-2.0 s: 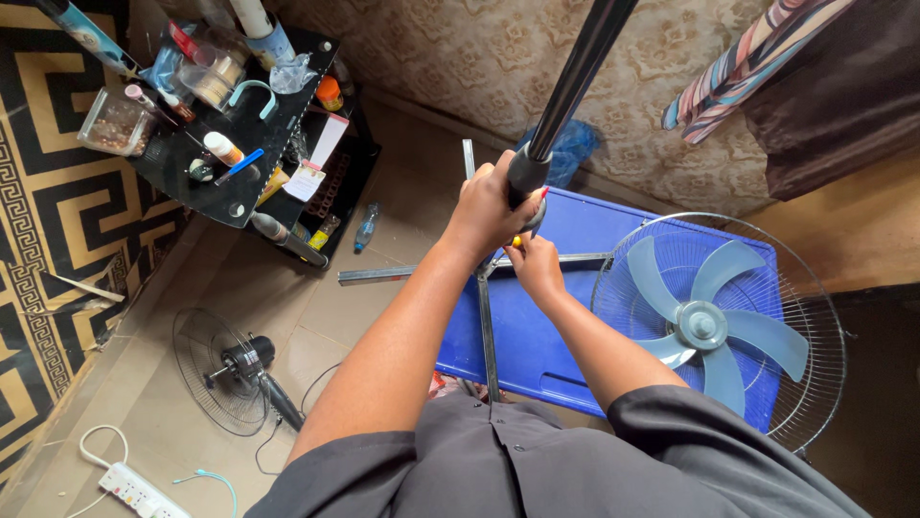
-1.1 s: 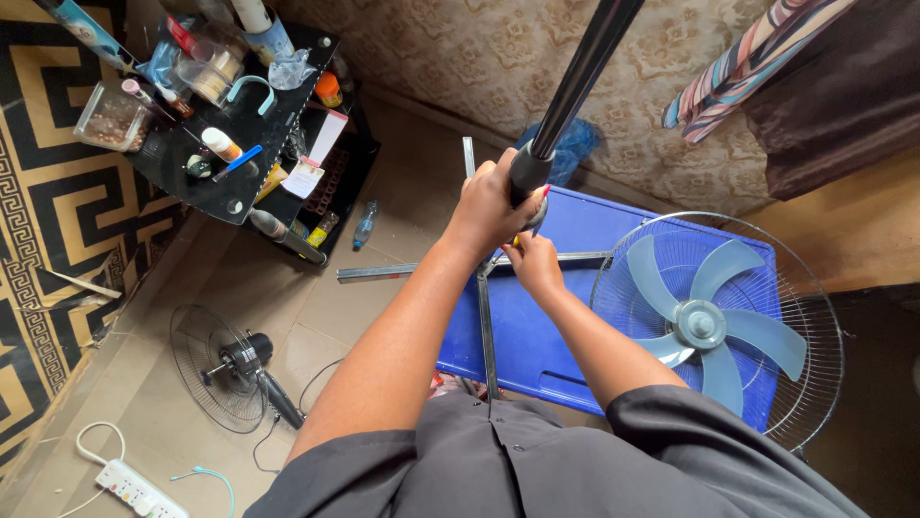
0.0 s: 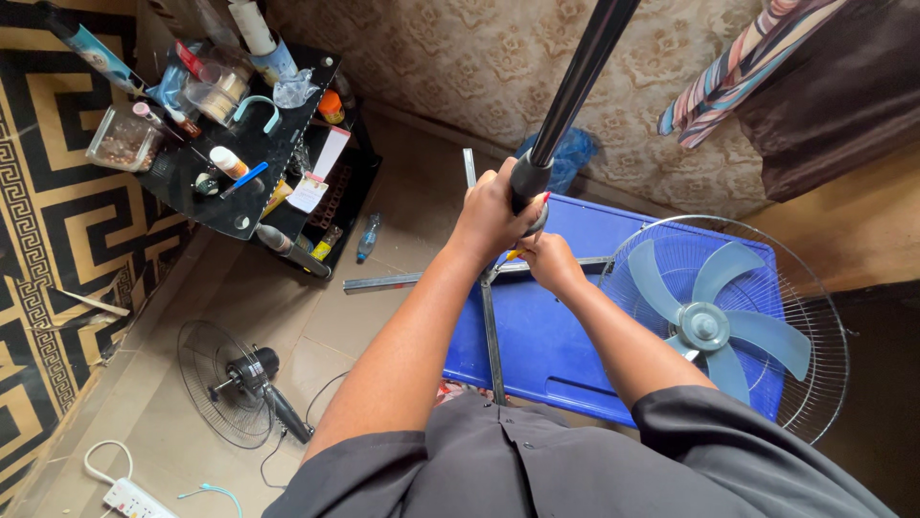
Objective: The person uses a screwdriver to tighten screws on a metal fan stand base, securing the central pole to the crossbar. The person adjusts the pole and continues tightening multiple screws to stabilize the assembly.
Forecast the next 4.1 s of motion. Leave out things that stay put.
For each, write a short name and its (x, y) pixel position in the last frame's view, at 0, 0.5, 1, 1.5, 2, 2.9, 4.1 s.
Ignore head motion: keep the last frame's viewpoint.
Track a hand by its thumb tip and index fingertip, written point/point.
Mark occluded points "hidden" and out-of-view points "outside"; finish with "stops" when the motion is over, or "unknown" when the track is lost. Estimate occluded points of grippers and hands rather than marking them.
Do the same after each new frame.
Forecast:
yellow-handled screwdriver: (512, 255) (522, 258) (536, 254) (535, 253) (539, 256) stops
left hand: (546, 201)/(524, 179) (549, 202)/(528, 182) (553, 226)/(530, 163) (564, 197)/(535, 126) (545, 210)/(499, 189) (659, 413)/(655, 378) (660, 378)/(663, 352)
right hand: (523, 254)/(516, 246) (524, 252)/(530, 243) (530, 254)/(537, 242) (529, 254)/(534, 249) (532, 253)/(535, 248) (543, 257)/(544, 254) (540, 255)/(541, 254)

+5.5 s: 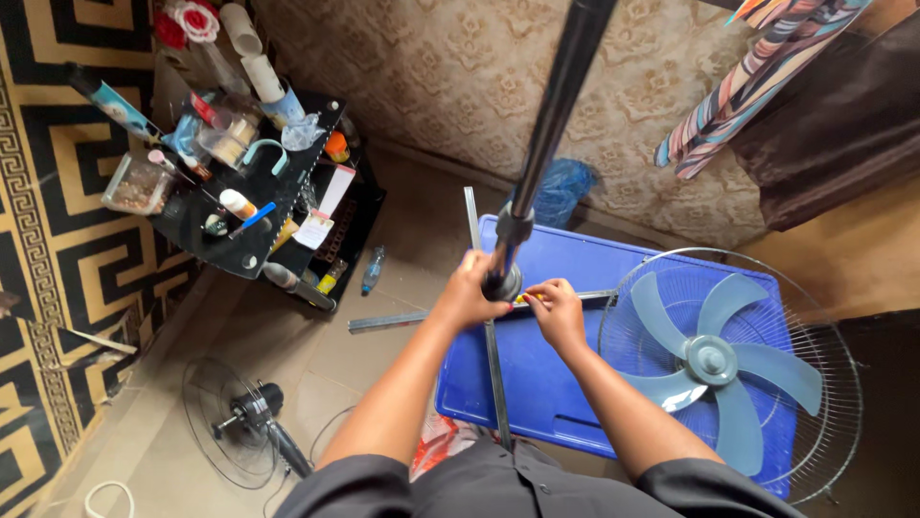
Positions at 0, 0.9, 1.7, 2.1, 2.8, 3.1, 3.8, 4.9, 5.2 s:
black fan stand pole with metal cross base: (512, 230) (522, 234) (519, 232) (522, 234) (516, 232) (517, 231) (530, 225) stops
left hand: (508, 308)/(499, 255) (518, 294)/(512, 242) stops
right hand: (527, 296)/(528, 290) (520, 296)/(527, 295) (513, 301)/(506, 288) (515, 302)/(515, 301) (508, 314)/(516, 308) (513, 306)/(511, 294) (505, 297)/(514, 303) (495, 304)/(494, 298) (491, 301)/(496, 297)

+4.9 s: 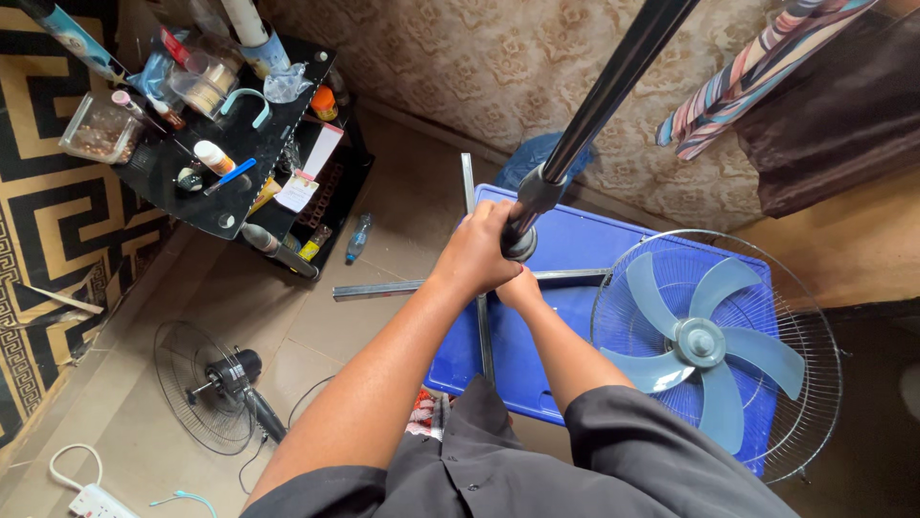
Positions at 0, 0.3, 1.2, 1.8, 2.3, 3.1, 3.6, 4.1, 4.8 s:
yellow-handled screwdriver: hidden hidden hidden hidden hidden (498, 291) (563, 328) (558, 326) (502, 372)
left hand: (517, 266)/(518, 206) (519, 269)/(519, 206) (532, 263)/(536, 201) (536, 259)/(538, 202) (532, 258)/(536, 204) (535, 260)/(542, 201) stops
right hand: (494, 274)/(494, 268) (490, 270)/(496, 266) (503, 267)/(512, 274) (506, 276)/(505, 274) (504, 272)/(507, 276) (486, 289)/(497, 289) (556, 316)/(560, 322) (549, 320)/(560, 322) (489, 377)/(505, 374)

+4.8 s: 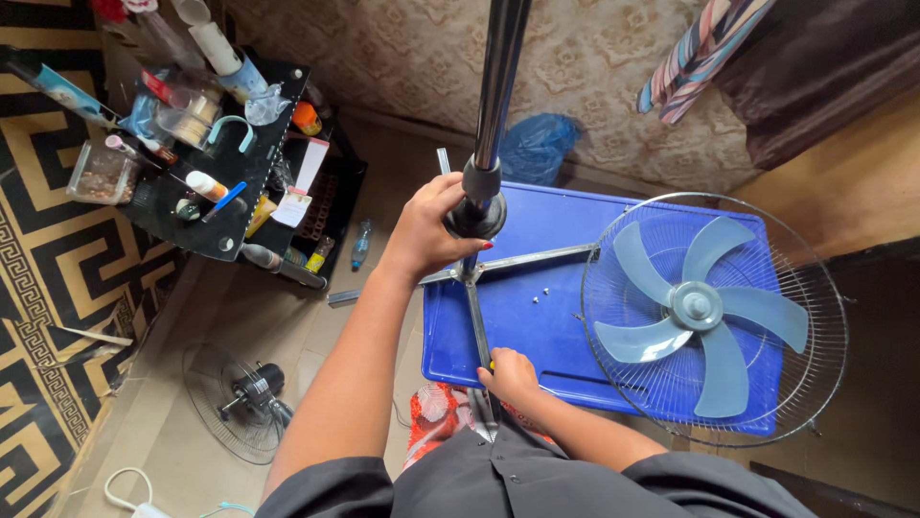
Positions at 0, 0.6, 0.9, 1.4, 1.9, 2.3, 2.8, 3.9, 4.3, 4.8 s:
black fan stand pole with metal cross base: (480, 186) (481, 190) (474, 182) (439, 158) (415, 147) (437, 177) (480, 188) (475, 178) stops
yellow-handled screwdriver: (492, 366) (494, 370) (495, 373) (526, 371) (569, 338) (527, 379) (488, 402) (502, 244) (495, 244) (488, 247)
left hand: (488, 252)/(481, 189) (506, 235)/(482, 181) (508, 194)/(478, 186) (471, 171)/(445, 160) (453, 174)/(441, 166) (453, 210)/(466, 197) (478, 218)/(489, 204) (493, 189)/(479, 165) stops
right hand: (479, 372)/(495, 367) (479, 375)/(498, 369) (478, 379)/(496, 367) (513, 375)/(516, 359) (550, 338)/(565, 317) (501, 389)/(515, 364) (477, 407)/(485, 382) (498, 242)/(502, 239) (485, 245)/(489, 241) (479, 248)/(486, 244)

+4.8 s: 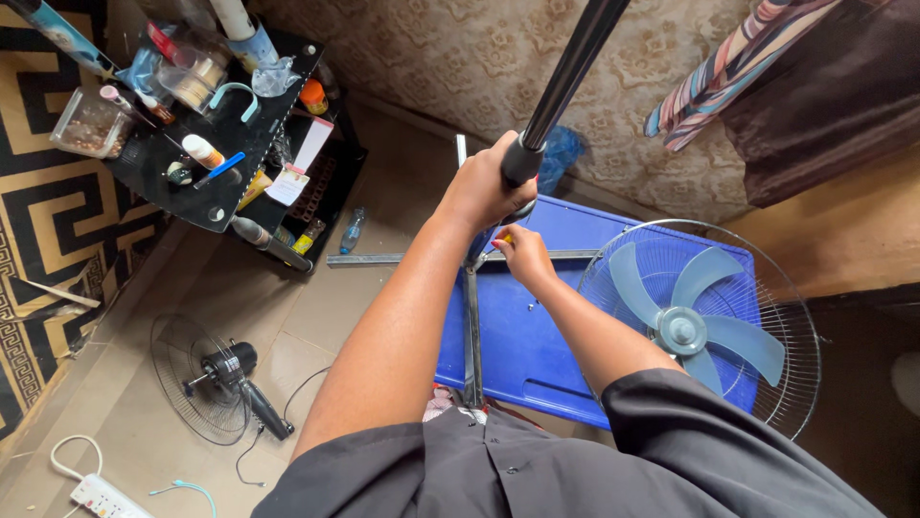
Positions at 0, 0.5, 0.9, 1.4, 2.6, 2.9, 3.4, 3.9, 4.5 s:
right hand: (494, 240)/(501, 237) (495, 242)/(502, 239) (499, 241)/(508, 236) (502, 245)/(503, 231) (500, 235)/(503, 241) (506, 248)/(495, 246) (503, 239)/(513, 225) (504, 261)/(494, 249) (504, 252)/(496, 246)

